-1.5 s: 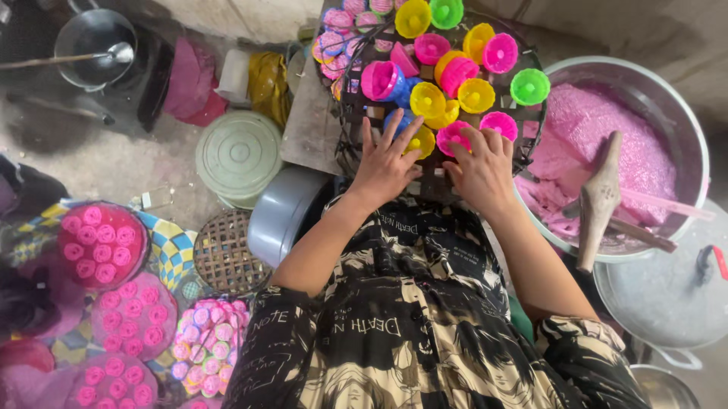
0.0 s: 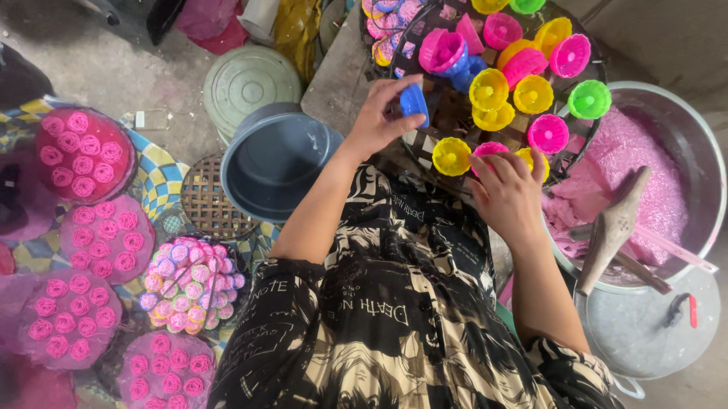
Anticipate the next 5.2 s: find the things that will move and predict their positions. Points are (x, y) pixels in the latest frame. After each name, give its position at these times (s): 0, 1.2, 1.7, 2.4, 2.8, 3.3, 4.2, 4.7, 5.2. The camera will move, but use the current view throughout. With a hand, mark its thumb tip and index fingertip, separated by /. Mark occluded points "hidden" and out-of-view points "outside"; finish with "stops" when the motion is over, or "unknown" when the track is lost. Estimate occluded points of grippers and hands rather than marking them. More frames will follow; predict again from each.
blue plastic mold: (414, 103) (415, 112) (416, 128) stops
blue plastic mold: (460, 61) (460, 61) (451, 63) (431, 84) hidden hidden (418, 80) (429, 77) (427, 84)
pink plastic mold: (490, 155) (481, 168) stops
pink plastic mold: (548, 134) (548, 134) (540, 137) (550, 145) (558, 152) stops
pink plastic mold: (446, 51) (446, 51) (437, 52) (410, 71) (401, 44) (397, 41) (414, 39) stops
pink plastic mold: hidden hidden hidden (418, 77) (436, 87) (424, 76) (448, 116) stops
left hand: (422, 123)/(415, 76) (443, 182)/(454, 133) (428, 87)/(436, 29) (407, 109)/(409, 55) (393, 71)/(388, 30) (391, 67)/(384, 32) (415, 91)/(421, 74) (409, 77)/(421, 62) (438, 81)/(473, 66)
right hand: (471, 183)/(474, 157) (469, 194)/(472, 168) (557, 138)/(571, 131) (514, 112)/(524, 100) (424, 103)/(429, 65) (423, 107)/(426, 53) (437, 144)/(460, 93) (453, 118)/(473, 87) (478, 85)/(490, 66)

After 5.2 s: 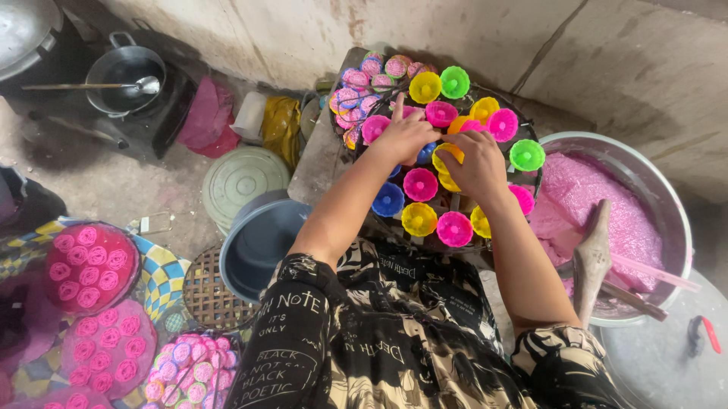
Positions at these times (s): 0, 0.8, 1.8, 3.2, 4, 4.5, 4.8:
yellow plastic mold: (450, 182) hidden (454, 187) (457, 199) stops
green plastic mold: (527, 156) (527, 156) (527, 156) (530, 154) (543, 180) stops
pink plastic mold: (502, 125) (502, 125) (502, 125) (502, 125) (497, 129) (507, 160) (507, 160)
pink plastic mold: (472, 127) (472, 127) (472, 127) (473, 135) (468, 138) (474, 128) (506, 119)
left hand: (409, 153)/(436, 137) (390, 133)/(409, 119) (415, 177)/(428, 155) (452, 154)/(460, 128) (442, 124)/(448, 112) (446, 114)/(450, 107) (470, 111)/(460, 112)
right hand: (441, 153)/(448, 138) (430, 161)/(420, 150) (461, 209)/(459, 204) (544, 151)/(550, 139) (468, 142)/(489, 99) (474, 135)/(488, 110) (494, 116)/(493, 106)

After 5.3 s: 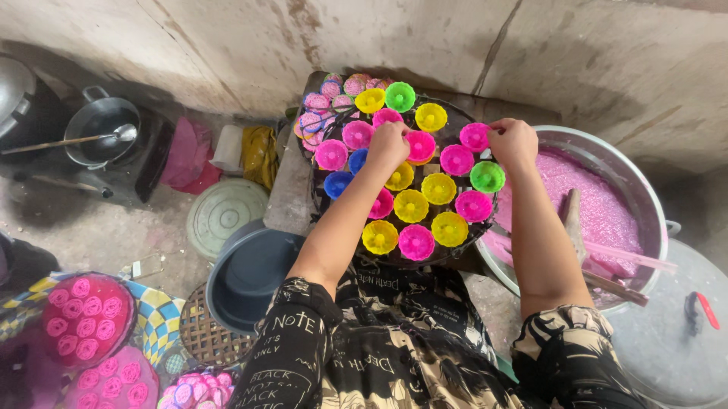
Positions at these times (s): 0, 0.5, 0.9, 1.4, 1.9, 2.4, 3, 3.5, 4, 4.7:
pink plastic mold: (419, 145) (419, 147) (399, 122) (392, 119) (410, 121) (442, 110) (432, 113) (448, 105) (458, 101) (446, 108)
yellow plastic mold: (431, 117) (431, 117) (431, 117) (438, 113) (452, 138) stops
pink plastic mold: (387, 118) (387, 118) hidden hidden hidden (395, 126) (406, 141) stops
left hand: (409, 135)/(412, 128) (410, 137)/(407, 132) (386, 121)/(385, 114) (378, 116)/(375, 109) (397, 115)/(394, 107) (393, 144)/(393, 141) (375, 127)/(374, 121) (361, 119)/(357, 120) (362, 104)/(360, 100) (373, 112)/(358, 113)
right hand: (487, 127)/(488, 121) (490, 127)/(496, 118) (431, 148)/(431, 136) (453, 129)/(440, 123) (454, 118)/(450, 106) (457, 101)/(454, 96) (444, 99)/(444, 91) (464, 93)/(464, 85) (472, 89)/(474, 83) (438, 95)/(447, 76)

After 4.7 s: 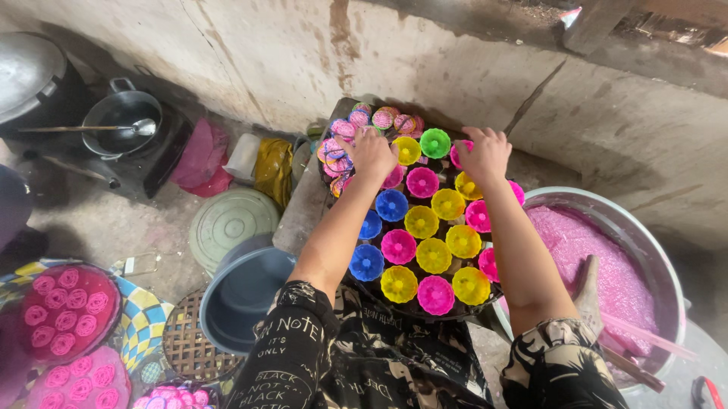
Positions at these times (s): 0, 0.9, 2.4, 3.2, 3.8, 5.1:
wooden press plunger with handles: (587, 301) (587, 301) (587, 301) (587, 301) (587, 301) outside
left hand: (393, 147)/(379, 146) (399, 148)/(386, 149) (421, 213)/(408, 169) (388, 208)/(362, 170) (311, 203)/(308, 174) (547, 330)/(544, 323)
right hand: (455, 141)/(465, 125) (458, 149)/(455, 134) (444, 202)/(453, 161) (494, 255)/(507, 207) (599, 364)/(644, 372) (588, 315)/(638, 293)

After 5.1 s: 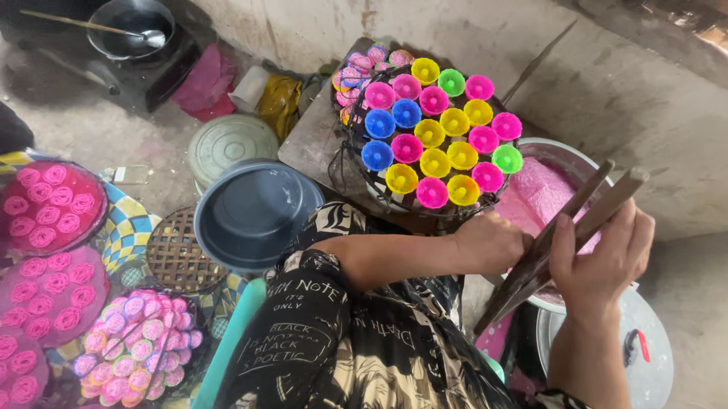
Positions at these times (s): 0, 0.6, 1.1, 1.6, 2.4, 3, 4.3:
wooden press barrel with handles: (546, 244) (508, 260) (388, 162) (198, 123) (235, 117) (271, 100) (291, 69)
wooden press plunger with handles: (571, 244) (561, 341) (589, 241) (305, 138) (289, 110) (336, 130) (372, 165)
wooden-handled dough spatula: (567, 287) (567, 287) (567, 287) (567, 287) (542, 301) (500, 267) hidden
left hand: (521, 254)/(518, 248) (460, 254)/(458, 251) (423, 191)/(435, 154) (256, 116)/(212, 121) (285, 119)/(224, 103) (301, 100)/(265, 90) (309, 86)/(297, 92)
right hand: (565, 217)/(615, 193) (585, 334)/(597, 331) (651, 275)/(679, 278) (558, 261)/(573, 251) (537, 307)/(537, 308) (494, 275)/(492, 278) (481, 192)/(491, 191)

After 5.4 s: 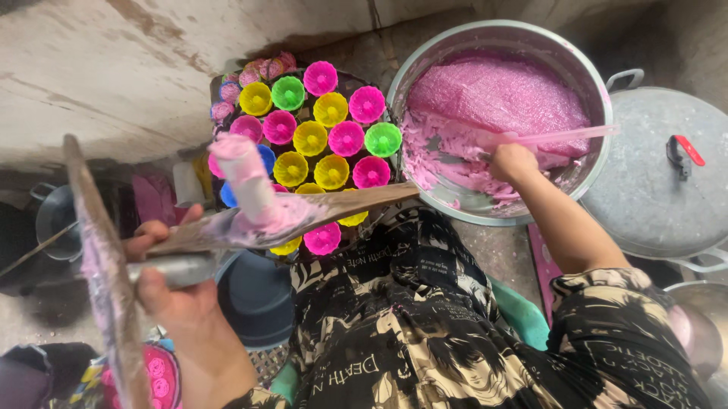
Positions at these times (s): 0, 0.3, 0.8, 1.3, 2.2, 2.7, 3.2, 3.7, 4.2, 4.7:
wooden press barrel with handles: (105, 273) (229, 218) (319, 178) (300, 189) (440, 145) (472, 165) (453, 169) (461, 163) (438, 165) (451, 181)
wooden press plunger with handles: (273, 218) (342, 209) (387, 195) (379, 205) (478, 177) (450, 203) (434, 188) (451, 206) (476, 201) (423, 167)
wooden-handled dough spatula: (483, 157) (448, 143) (443, 168) (448, 162) (564, 131) (497, 177) (556, 152) (540, 165) (556, 150) (547, 189)
left hand: (150, 274)/(151, 246) (286, 213)/(262, 183) (351, 193)/(338, 165) (344, 200)/(329, 172) (435, 158)/(431, 140) (460, 175)/(458, 158) (448, 175)/(443, 160) (448, 177)/(442, 158) (432, 174)/(424, 154) (447, 196)/(441, 176)
right hand: (490, 160)/(493, 160) (459, 134)/(460, 135) (449, 169)/(457, 164) (473, 178)/(472, 172) (617, 158)/(588, 145) (557, 168)/(517, 148) (590, 160)/(586, 120) (546, 175)/(524, 165) (599, 156)/(603, 116) (483, 204)/(471, 177)

